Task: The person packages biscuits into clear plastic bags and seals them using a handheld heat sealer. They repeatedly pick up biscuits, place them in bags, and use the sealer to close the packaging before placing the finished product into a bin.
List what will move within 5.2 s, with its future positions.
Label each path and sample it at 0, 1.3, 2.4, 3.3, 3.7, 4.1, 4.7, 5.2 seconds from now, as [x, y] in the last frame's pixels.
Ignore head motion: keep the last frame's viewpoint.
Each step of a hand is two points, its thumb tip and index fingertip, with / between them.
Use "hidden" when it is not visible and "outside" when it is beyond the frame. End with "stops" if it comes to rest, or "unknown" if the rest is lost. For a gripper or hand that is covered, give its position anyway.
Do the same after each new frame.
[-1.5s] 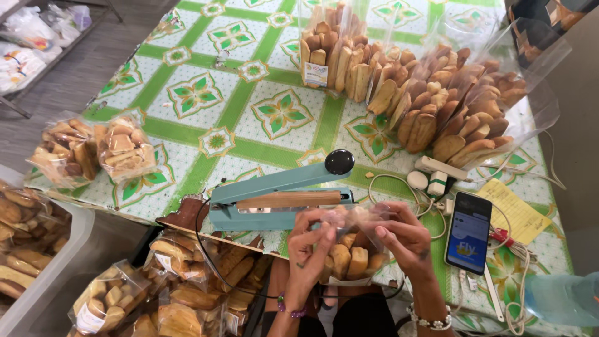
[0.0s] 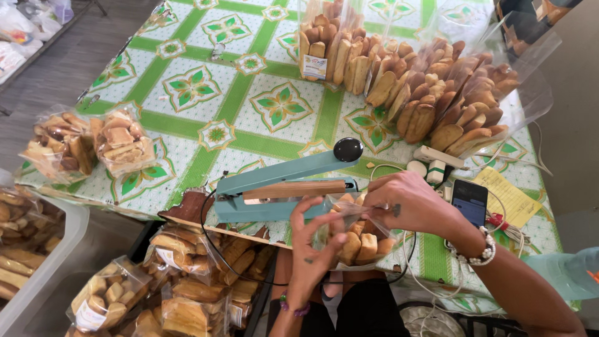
clear labeled bag of biscuits: [359, 236] [359, 275] [309, 234] [311, 245] [314, 251] [308, 242] [308, 237] [309, 234]
teal heat sealer: [285, 190] [285, 190] [285, 190] [288, 192] [294, 200] [292, 200] [295, 200] [298, 197]
left hand: [347, 234]/[338, 213] [306, 251]/[341, 227] [261, 238]/[292, 226] [267, 247]/[299, 242] [270, 250]/[297, 243] [269, 245]/[293, 236] [269, 237]/[290, 227] [267, 238]/[286, 227]
right hand: [374, 216]/[370, 211] [388, 237]/[384, 231] [298, 183]/[296, 180] [292, 173]/[290, 174] [305, 182]/[298, 182] [280, 175]/[283, 178] [283, 188]/[276, 180] [290, 183]/[282, 174]

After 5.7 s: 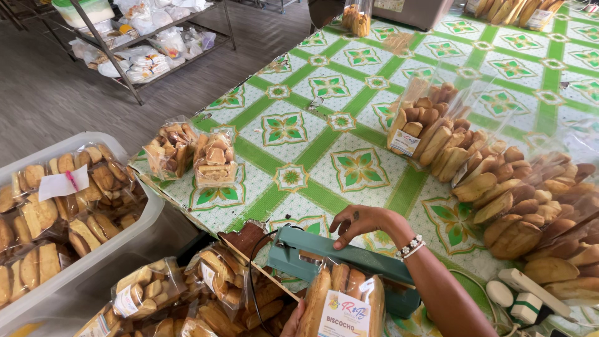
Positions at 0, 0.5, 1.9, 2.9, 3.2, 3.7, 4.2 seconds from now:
clear labeled bag of biscuits: [343, 305] [342, 305] outside outside outside outside outside
left hand: [301, 291]/[323, 286] [303, 290]/[323, 285] outside/[351, 335] outside outside outside outside
right hand: [339, 248]/[333, 233] [338, 247]/[333, 232] outside outside outside outside outside/[356, 310]

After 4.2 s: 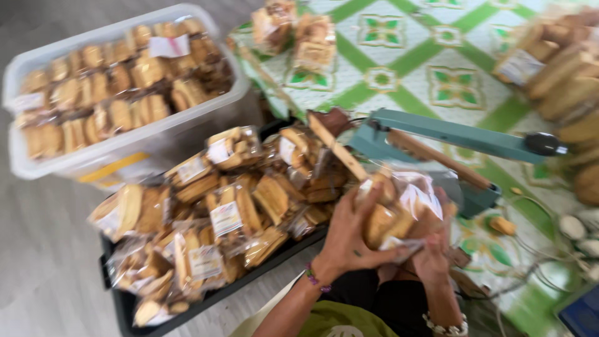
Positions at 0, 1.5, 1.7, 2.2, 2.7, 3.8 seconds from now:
clear labeled bag of biscuits: [404, 212] hidden hidden [269, 176] stops
clear labeled bag of biscuits: [532, 51] [543, 54] [553, 41] outside [470, 240] [474, 248]
left hand: [403, 251]/[378, 183] [427, 199]/[426, 187] [426, 198]/[426, 188] [413, 241]/[417, 228] [424, 221]/[430, 204] [478, 196]/[483, 196]
right hand: [433, 238]/[438, 196] [575, 19]/[593, 8] outside outside outside [539, 234]/[536, 226]

